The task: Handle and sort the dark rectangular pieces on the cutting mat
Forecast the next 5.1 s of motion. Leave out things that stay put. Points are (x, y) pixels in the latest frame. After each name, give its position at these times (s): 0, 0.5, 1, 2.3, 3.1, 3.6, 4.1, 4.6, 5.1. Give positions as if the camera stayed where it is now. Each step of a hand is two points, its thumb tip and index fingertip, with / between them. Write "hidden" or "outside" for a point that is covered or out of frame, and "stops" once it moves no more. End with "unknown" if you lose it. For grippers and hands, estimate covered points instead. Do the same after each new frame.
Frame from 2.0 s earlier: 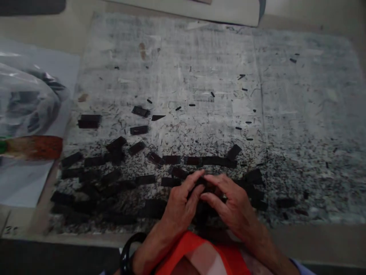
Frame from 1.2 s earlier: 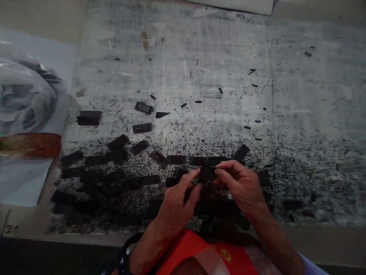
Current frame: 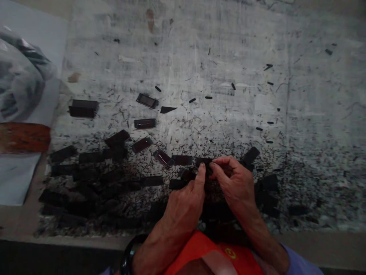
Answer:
dark rectangular piece: hidden hidden hidden hidden hidden (206, 211) (212, 199) (210, 191) (209, 189)
left hand: (197, 187)/(203, 164) (195, 187)/(201, 162) (195, 186)/(202, 161) (201, 194)/(208, 180) (185, 187)/(188, 174) (197, 199)/(200, 184) (198, 214)/(206, 201) (195, 211)/(208, 198) (195, 207)/(207, 195)
right hand: (211, 164)/(212, 165) (212, 165)/(213, 165) (229, 169)/(222, 163) (213, 199)/(207, 185) (228, 187)/(220, 179) (208, 213)/(207, 219) (218, 196)/(214, 195) (218, 195)/(213, 197) (218, 192)/(212, 193)

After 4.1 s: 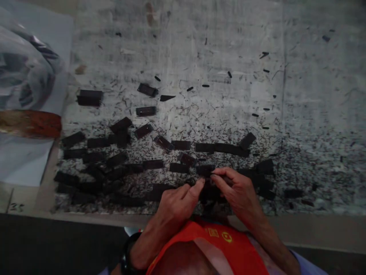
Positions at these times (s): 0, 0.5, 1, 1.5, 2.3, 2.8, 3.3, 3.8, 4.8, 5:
dark rectangular piece: (208, 178) (206, 171) (205, 170) (204, 168) (203, 168) (205, 168) (205, 167) (205, 170) stops
left hand: (196, 193)/(203, 181) (193, 191)/(205, 179) (192, 188)/(203, 176) (194, 187)/(202, 174) (195, 187)/(201, 174) (192, 187)/(200, 173) (192, 186)/(200, 173) (196, 183)/(201, 174) (200, 198)/(207, 189) (200, 201)/(203, 198)
right hand: (214, 177)/(210, 177) (214, 176)/(209, 178) (213, 173)/(209, 175) (214, 171)/(210, 170) (217, 183)/(207, 172) (220, 187)/(210, 175) (222, 183)/(213, 176) (216, 178)/(212, 175) (221, 186)/(216, 184) (203, 186)/(198, 185)

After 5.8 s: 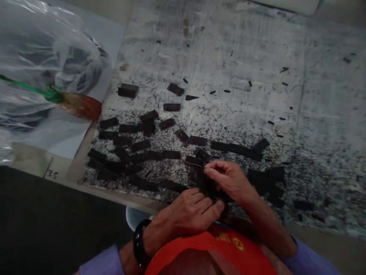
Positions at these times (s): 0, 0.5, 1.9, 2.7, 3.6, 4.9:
dark rectangular piece: hidden (205, 180) (186, 180) (196, 165) (200, 153) (202, 155)
left hand: (214, 210)/(222, 205) (195, 176)/(200, 162) (179, 170)/(180, 175) (193, 166)/(193, 168) (190, 168)/(200, 157) (191, 165)/(199, 154)
right hand: (204, 169)/(204, 174) (207, 172)/(210, 180) (191, 191)/(190, 190) (196, 172)/(198, 177) (205, 157)/(206, 159) (213, 161)/(215, 166)

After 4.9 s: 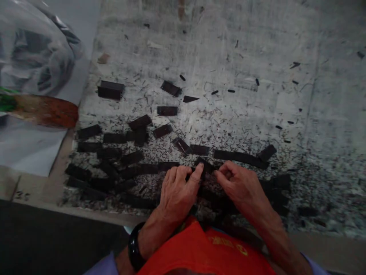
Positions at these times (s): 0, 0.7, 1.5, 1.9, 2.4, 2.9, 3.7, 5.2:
dark rectangular piece: (204, 166) (204, 165) (208, 167) (205, 164) (201, 162) (200, 158) (203, 164) (178, 192)
left hand: (193, 178)/(201, 166) (195, 174)/(201, 164) (201, 166)/(200, 165) (199, 166)/(200, 165) (196, 180)/(203, 167) (195, 178)/(198, 166) (198, 172)/(203, 166) (110, 201)/(125, 191)
right hand: (217, 172)/(219, 178) (214, 169)/(214, 175) (223, 176)/(213, 167) (217, 183)/(207, 167) (217, 185)/(206, 169) (219, 185)/(207, 168) (250, 193)/(253, 200) (132, 236)/(127, 244)

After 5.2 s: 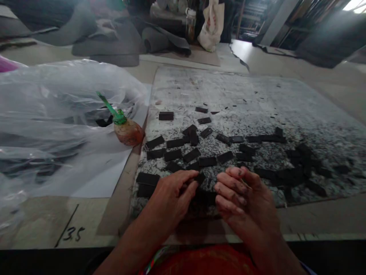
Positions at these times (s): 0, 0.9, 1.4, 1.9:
left hand: (195, 182)/(200, 175) (219, 208)/(226, 206) (203, 258)/(216, 255) outside/(215, 220)
right hand: (243, 170)/(243, 177) (244, 185)/(250, 219) (287, 239)/outside (268, 202)/(260, 251)

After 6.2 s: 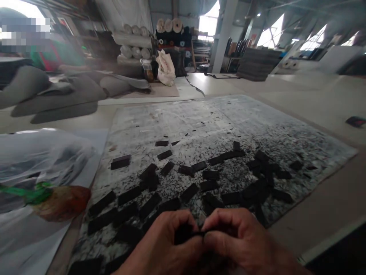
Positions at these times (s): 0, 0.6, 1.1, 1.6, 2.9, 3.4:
dark rectangular piece: (199, 233) (209, 181) (200, 163) (198, 166) stops
left hand: (206, 239)/(199, 248) (204, 195)/(206, 198) (183, 177)/(194, 175) unknown
right hand: (204, 239)/(201, 241) (214, 180)/(218, 185) (205, 162)/(207, 165) (202, 163)/(204, 165) (202, 161)/(206, 166) (205, 162)/(207, 166)

